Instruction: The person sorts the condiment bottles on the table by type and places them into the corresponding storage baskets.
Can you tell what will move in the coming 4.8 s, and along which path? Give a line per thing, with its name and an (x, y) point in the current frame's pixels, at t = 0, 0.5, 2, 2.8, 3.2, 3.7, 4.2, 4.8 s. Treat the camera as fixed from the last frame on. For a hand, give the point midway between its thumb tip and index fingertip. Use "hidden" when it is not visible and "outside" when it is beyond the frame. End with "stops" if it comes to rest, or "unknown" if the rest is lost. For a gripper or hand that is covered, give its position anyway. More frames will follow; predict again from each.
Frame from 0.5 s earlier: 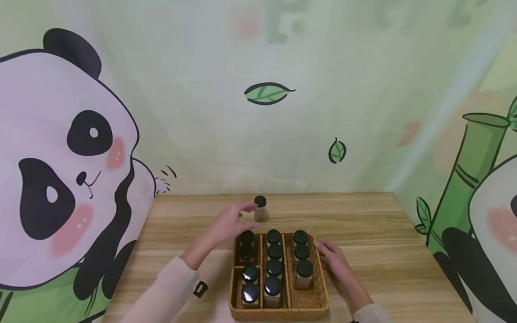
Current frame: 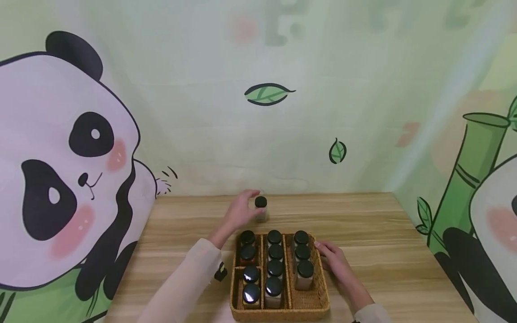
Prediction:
glass spice jar with black lid: (261, 208) (261, 209) (264, 204) (300, 251) (305, 280) (308, 294) stops
left hand: (260, 197) (263, 198) (263, 193) (299, 235) (304, 266) (308, 282) (306, 282) (305, 279)

